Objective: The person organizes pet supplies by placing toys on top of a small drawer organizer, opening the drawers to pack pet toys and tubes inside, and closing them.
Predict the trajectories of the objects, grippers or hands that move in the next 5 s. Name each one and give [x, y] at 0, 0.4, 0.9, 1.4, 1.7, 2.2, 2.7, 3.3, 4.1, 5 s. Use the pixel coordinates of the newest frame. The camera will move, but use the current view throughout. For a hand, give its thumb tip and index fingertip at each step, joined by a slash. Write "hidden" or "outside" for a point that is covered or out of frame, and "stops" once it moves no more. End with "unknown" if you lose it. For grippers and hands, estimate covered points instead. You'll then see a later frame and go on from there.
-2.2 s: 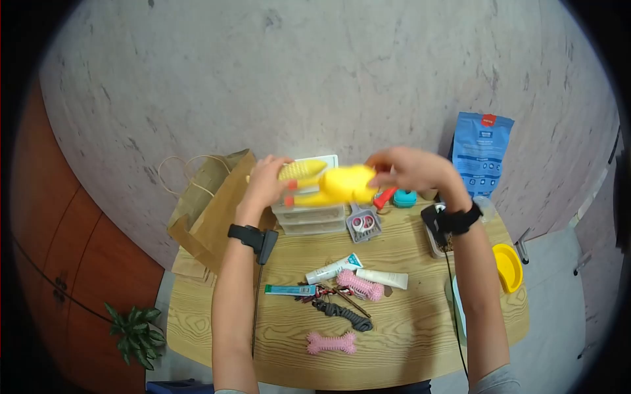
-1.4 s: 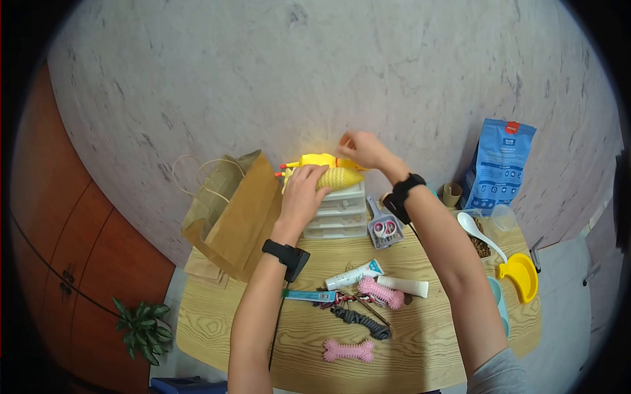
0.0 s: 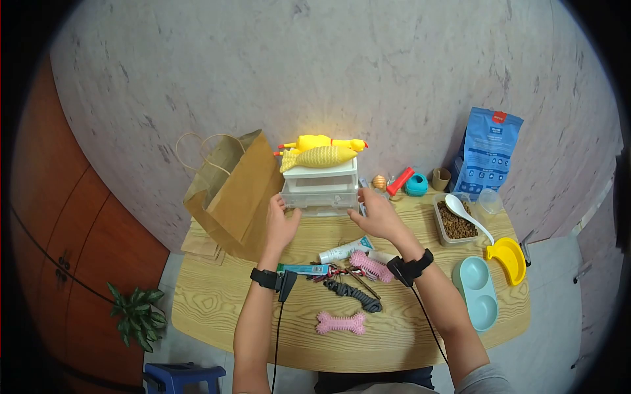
white and blue tube: [346, 250] [346, 250] [346, 250] [339, 252] [323, 243] [327, 184] [324, 187] [327, 192] [310, 218] [305, 298]
plain white tube: [382, 257] [382, 257] [382, 257] [394, 259] [400, 257] [402, 256] [401, 255] [398, 254] [380, 252] [380, 252]
bundle of rope toys: [349, 287] [349, 287] [349, 287] [349, 287] [349, 287] [349, 287] [349, 287] [349, 287] [339, 276] [330, 245]
left hand: [299, 209]/[283, 194] [296, 219]/[278, 204] [316, 245]/[311, 238] [331, 263]/[328, 250] [308, 257]/[303, 240] [313, 187]/[310, 177] [312, 195]/[309, 193] [313, 196]/[312, 189] [297, 224]/[296, 216] [305, 291]/[302, 275]
right hand: [352, 212]/[360, 196] [352, 228]/[359, 209] [382, 248]/[385, 238] [393, 264]/[392, 253] [400, 263]/[398, 251] [400, 262]/[399, 251] [397, 264]/[397, 251] [397, 263]/[396, 250] [351, 293]/[353, 276] [343, 265]/[330, 242]

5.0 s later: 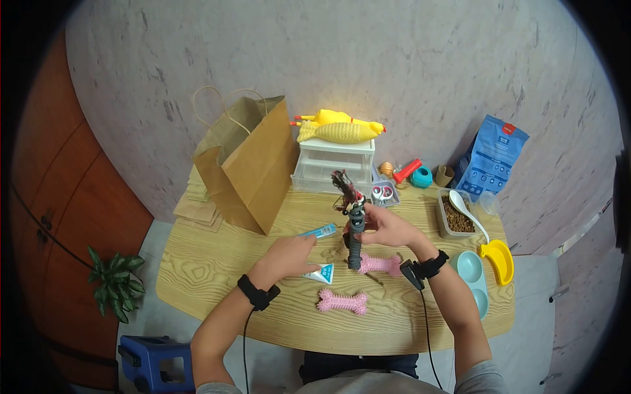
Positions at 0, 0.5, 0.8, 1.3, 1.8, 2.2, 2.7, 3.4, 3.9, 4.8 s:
clear plastic drawer: [327, 177] [327, 177] [327, 177] [327, 177] [336, 176] [334, 177] [336, 172] [337, 159] stops
clear plastic drawer: hidden hidden hidden hidden hidden hidden hidden [334, 177] [333, 182] [331, 192]
bundle of rope toys: [353, 217] [353, 267] [357, 282] [367, 277] [333, 157] [322, 171] [337, 159] stops
left hand: [310, 265]/[308, 249] [335, 238]/[331, 233] [316, 223]/[311, 221] [324, 156]/[323, 151] [303, 167]/[295, 163] [302, 174]/[290, 166] [306, 179]/[292, 172] [309, 168]/[297, 156] [311, 185]/[299, 170] [346, 308]/[351, 289]
right hand: [358, 240]/[345, 216] [363, 280]/[361, 259] [372, 290]/[376, 277] [381, 286]/[389, 272] [357, 172]/[359, 158] [330, 179]/[326, 158] [371, 187]/[381, 179] [365, 176]/[373, 170] [366, 192]/[371, 182] [383, 271]/[383, 256]

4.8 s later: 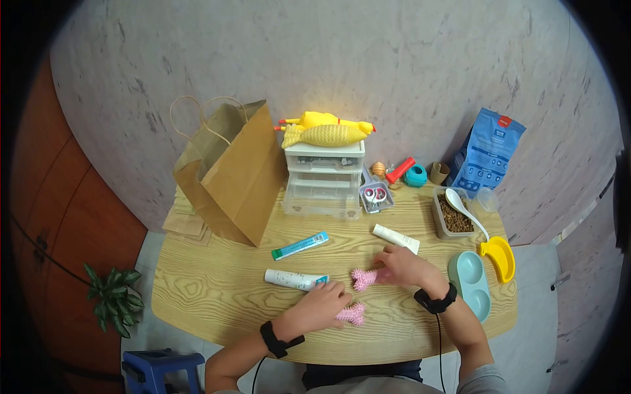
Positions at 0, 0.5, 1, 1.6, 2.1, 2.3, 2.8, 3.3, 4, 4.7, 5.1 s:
clear plastic drawer: [321, 198] [321, 198] [321, 198] [321, 198] [321, 198] [321, 198] [324, 198] [324, 185] [324, 178] stops
pink bone toy: [342, 314] [335, 207] [338, 185] [334, 181] [328, 180] [328, 180] [328, 180] [328, 180] hidden hidden hidden
pink bone toy: [373, 277] [382, 275] [390, 274] [389, 278] [349, 193] [320, 191] [326, 180] [326, 180] hidden hidden hidden
left hand: [343, 319]/[347, 300] [338, 217]/[335, 199] [332, 185]/[334, 181] [329, 195]/[328, 187] [298, 207]/[288, 200] [293, 208]/[286, 202] [289, 205]/[279, 200] [308, 203]/[301, 191] [299, 207]/[294, 199] [300, 205]/[299, 197] [295, 197]/[282, 196]
right hand: [379, 279]/[379, 263] [378, 278]/[380, 268] [377, 281]/[380, 267] [379, 281]/[379, 267] [352, 206]/[354, 193] [329, 199]/[330, 188] [351, 202]/[370, 193] [352, 188]/[366, 184] [351, 206]/[359, 201] [350, 206]/[357, 200] [350, 203]/[364, 195]

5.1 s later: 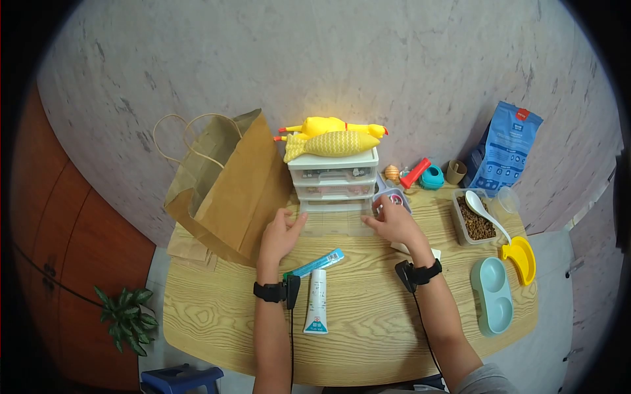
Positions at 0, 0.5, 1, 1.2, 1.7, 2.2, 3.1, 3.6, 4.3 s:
white and blue tube: [317, 301] [317, 301] [320, 301] [323, 298] [329, 302] [324, 278] [330, 215] [329, 223] [329, 223]
plain white tube: [411, 251] [411, 251] [413, 251] [411, 250] [325, 214] [334, 212] [322, 207] stops
blue toothbrush pack: [315, 265] [315, 265] [315, 265] [315, 265] [315, 265] [315, 265] [315, 265] [313, 271] [334, 235]
left hand: [304, 215]/[289, 213] [306, 238]/[288, 239] [329, 304]/[311, 286] [325, 308]/[315, 289] [330, 311]/[325, 296] [336, 283]/[322, 262] [306, 227]/[295, 225] [304, 232]/[298, 230] [308, 232]/[300, 229]
right hand: [366, 218]/[379, 206] [377, 227]/[389, 210] [410, 259]/[414, 242] [412, 258]/[413, 244] [336, 218]/[334, 212] [351, 221]/[351, 217] [340, 217]/[341, 201] [330, 271]/[332, 260] [346, 231]/[349, 225]

